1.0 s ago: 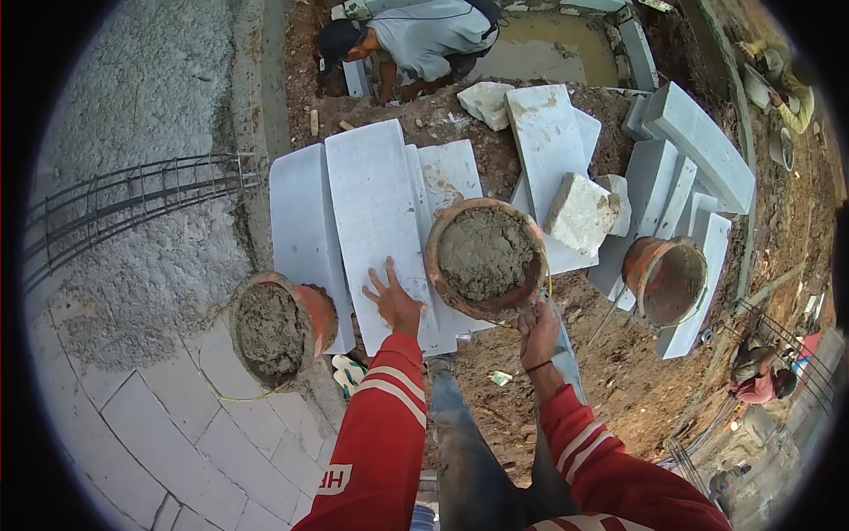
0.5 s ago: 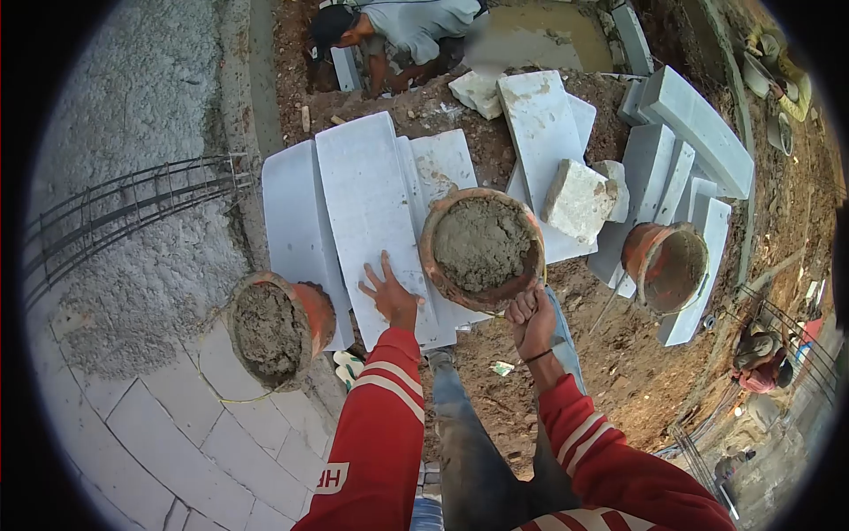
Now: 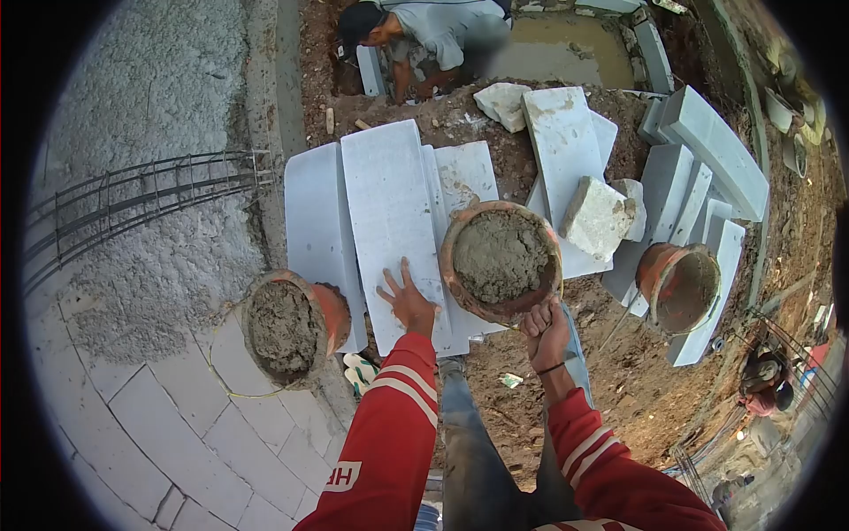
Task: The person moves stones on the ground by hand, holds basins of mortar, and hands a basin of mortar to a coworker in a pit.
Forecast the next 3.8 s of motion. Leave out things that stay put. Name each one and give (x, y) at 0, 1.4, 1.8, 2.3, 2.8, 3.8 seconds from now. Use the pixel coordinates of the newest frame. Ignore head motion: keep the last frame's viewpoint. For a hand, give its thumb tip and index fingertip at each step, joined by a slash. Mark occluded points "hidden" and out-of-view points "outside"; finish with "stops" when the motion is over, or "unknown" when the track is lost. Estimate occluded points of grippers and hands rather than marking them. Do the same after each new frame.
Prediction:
orange bucket of mortar: (500, 262) (485, 266) (481, 262) (466, 208) (449, 99) (442, 19)
right hand: (557, 293)/(550, 316) (542, 277)/(531, 299) (519, 261)/(521, 272) (516, 164)/(519, 173) (463, 57)/(484, 59) (494, 102)/(497, 99)

